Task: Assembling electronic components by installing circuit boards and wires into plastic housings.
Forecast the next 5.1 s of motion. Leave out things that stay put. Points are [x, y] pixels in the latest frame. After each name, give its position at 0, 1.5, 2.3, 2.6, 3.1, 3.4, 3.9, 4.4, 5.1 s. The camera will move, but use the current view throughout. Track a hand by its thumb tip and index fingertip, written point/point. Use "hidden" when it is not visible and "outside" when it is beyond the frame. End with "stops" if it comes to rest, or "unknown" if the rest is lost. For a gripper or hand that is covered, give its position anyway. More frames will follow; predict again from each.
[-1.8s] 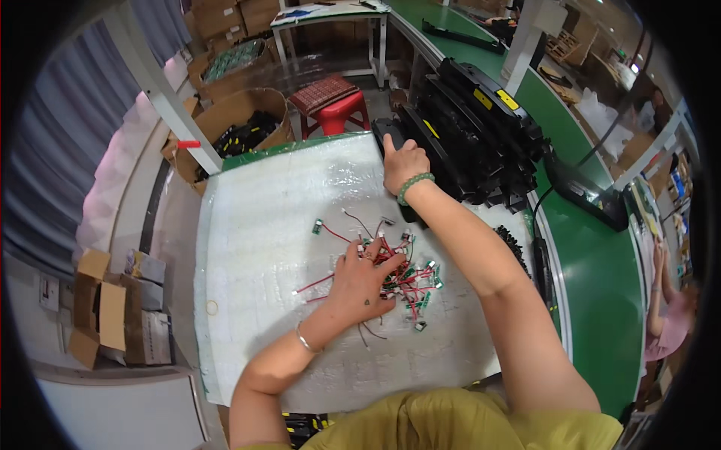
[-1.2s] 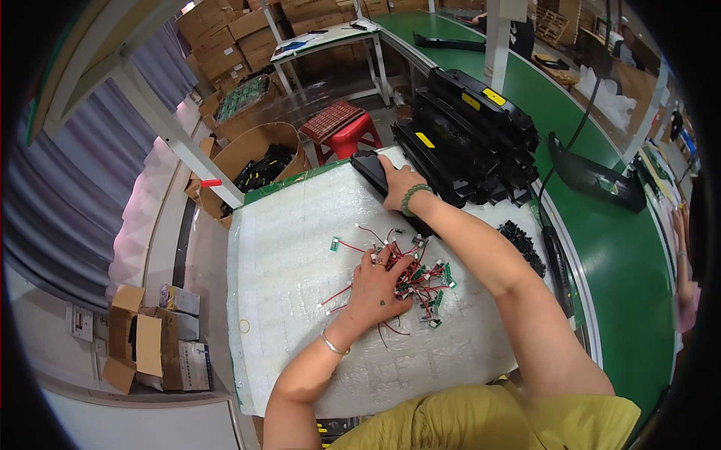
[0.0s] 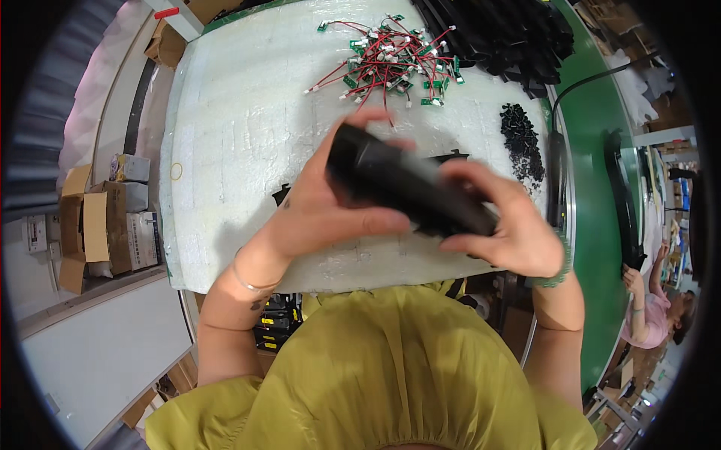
long black plastic housing: [408, 186] [538, 207] [409, 262] stops
long black plastic housing: [406, 205] [398, 227] [389, 227] [387, 237] [385, 224] stops
long black plastic housing: [366, 186] [366, 186] [366, 186] [370, 153] [380, 190] [388, 192] stops
long black plastic housing: hidden hidden hidden hidden hidden outside outside outside [382, 136]
left hand: [394, 227]/[378, 127] [381, 227]/[377, 222] [388, 300]/[404, 257] [367, 297]/[388, 257] [385, 286]/[388, 243] [327, 225]/[310, 173] [299, 173]/[290, 134] [373, 94]/[392, 98] [356, 137]/[370, 121]
right hand: [456, 233]/[454, 165] [574, 175]/[556, 157] [441, 201]/[434, 183] [390, 145]/[386, 137] [402, 170]/[397, 159] [460, 41]/[459, 33] [490, 6]/[498, 10] outside [523, 110]/[517, 101]

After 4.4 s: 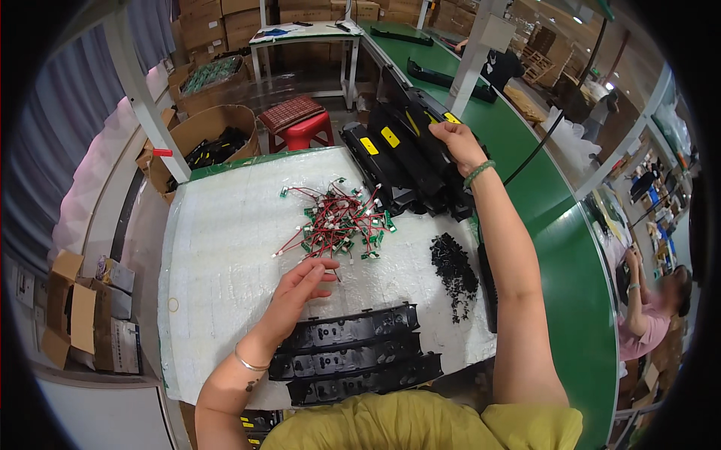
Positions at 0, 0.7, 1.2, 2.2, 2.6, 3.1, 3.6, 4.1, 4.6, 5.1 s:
long black plastic housing: [434, 126] [333, 290] [337, 304] stops
left hand: [318, 265]/[335, 262] [313, 293]/[323, 278] [323, 278]/[338, 270] [415, 258]/[413, 253] [416, 266]/[417, 265] [389, 256]/[390, 248] [312, 308]/[313, 301] [312, 311]/[312, 304] [422, 249]/[424, 243] [394, 262]/[397, 255]
right hand: [428, 126]/[426, 133] [436, 248]/[432, 242] [488, 250]/[487, 246] [484, 277]/[498, 263] [481, 275]/[497, 261] [486, 275]/[498, 262] [488, 274]/[499, 262] [488, 273]/[500, 261] [482, 275]/[499, 259] [482, 274]/[498, 260]

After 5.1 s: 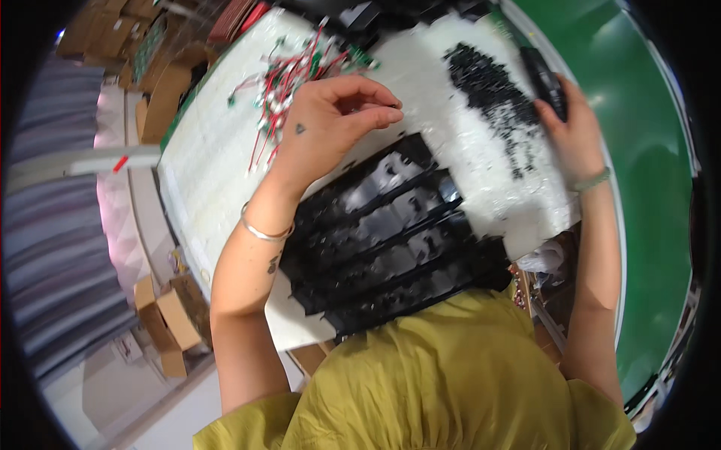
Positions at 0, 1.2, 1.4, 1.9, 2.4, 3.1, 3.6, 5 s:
left hand: [390, 116]/[392, 104] [338, 249]/[336, 245] [332, 244]/[329, 236] [442, 68]/[446, 59] [435, 76]/[441, 65] [360, 285]/[354, 278] [357, 285]/[351, 276] [429, 126]/[428, 112]

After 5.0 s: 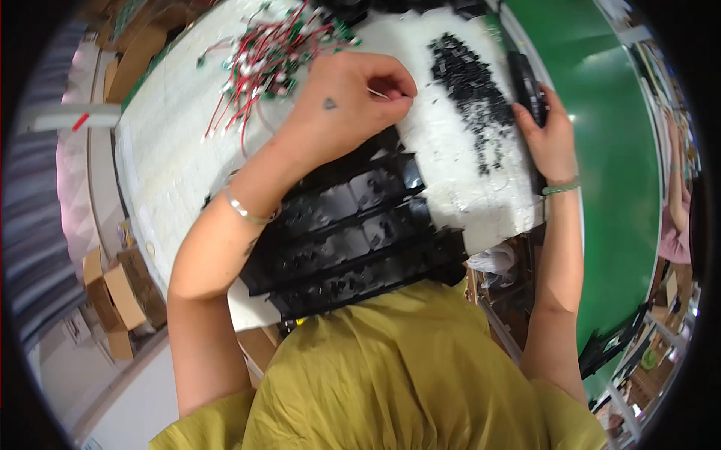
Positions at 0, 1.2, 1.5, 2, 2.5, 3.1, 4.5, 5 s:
black electric screwdriver: [530, 101] [529, 93] [576, 131] [539, 67] [576, 168] [594, 297] [519, 363] [604, 324]
left hand: [406, 105]/[408, 91] [339, 298]/[344, 284] [355, 305]/[348, 273] [345, 303]/[327, 256] [358, 198]/[358, 176] [402, 186]/[405, 164] [407, 183]/[413, 140] [284, 62]/[289, 52]
right hand: [517, 105]/[538, 85] [525, 98]/[547, 96] [581, 102]/[575, 94] [539, 26]/[544, 15] unknown

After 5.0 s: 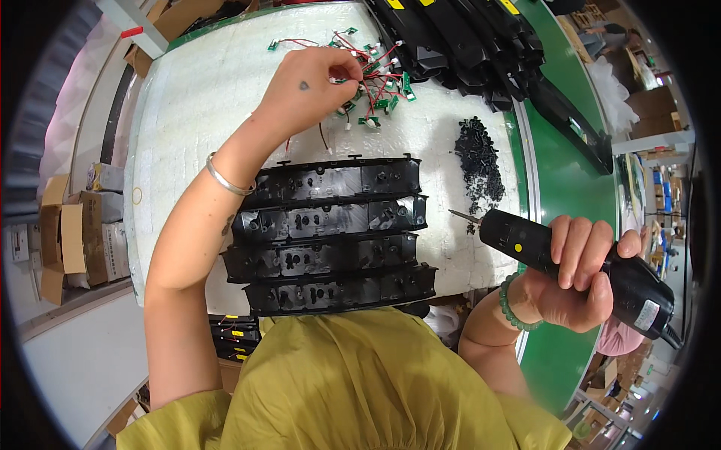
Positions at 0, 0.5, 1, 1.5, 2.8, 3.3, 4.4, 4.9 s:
black electric screwdriver: [572, 264] [577, 266] [575, 266] [558, 274] [387, 369] [360, 369] [418, 351] [553, 253]
small green circuit board with red wire: [363, 81] [392, 45] [392, 44] [314, 93] [324, 308] [333, 299] [317, 303] [318, 299]
left hand: [352, 89]/[358, 83] [381, 55]/[381, 36] [402, 32]/[405, 37] [290, 96]/[298, 73] [322, 299]/[337, 272] [327, 301]/[335, 278] [319, 312]/[327, 295] [340, 301]/[349, 267]
right hand: [600, 286]/[628, 244] [599, 283]/[625, 244] [598, 280]/[625, 237] [594, 295]/[621, 248] [392, 414]/[435, 392] [359, 418]/[387, 399] [425, 408]/[458, 386] [559, 234]/[576, 219]

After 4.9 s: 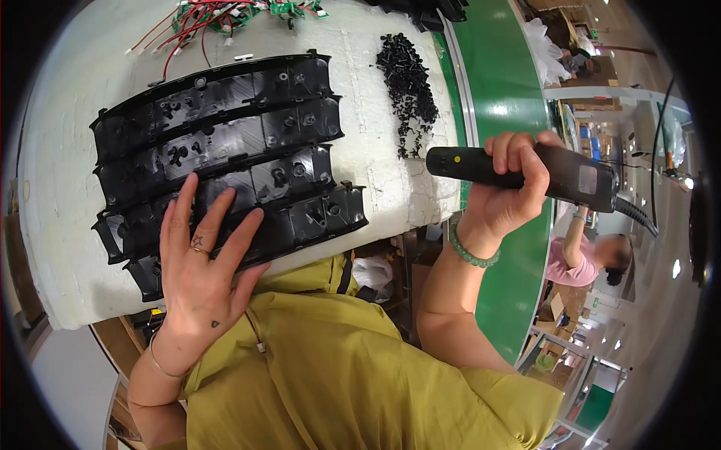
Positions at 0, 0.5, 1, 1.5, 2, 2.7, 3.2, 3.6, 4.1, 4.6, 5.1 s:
black electric screwdriver: [520, 172] [549, 199] [568, 212] [568, 231] [563, 257] [553, 276] [522, 303] [275, 391] [229, 390] [194, 389] [245, 384]
left hand: [250, 269]/[251, 218] [356, 192]/[375, 149] [421, 153]/[420, 139] [417, 160]/[424, 142] [395, 176]/[400, 164] [348, 187]/[350, 170] [276, 207]/[276, 194] [204, 283]/[196, 281] [223, 267]/[211, 267] [222, 266]/[211, 259] [223, 269]/[210, 258]
right hand: [527, 148]/[543, 133] [579, 203]/[598, 174] [609, 238]/[627, 212] [613, 272]/[633, 243] [598, 309]/[630, 273] [606, 343]/[644, 297] [576, 387]/[625, 343] outside [253, 447]/[263, 442] [207, 437]/[224, 426] outside

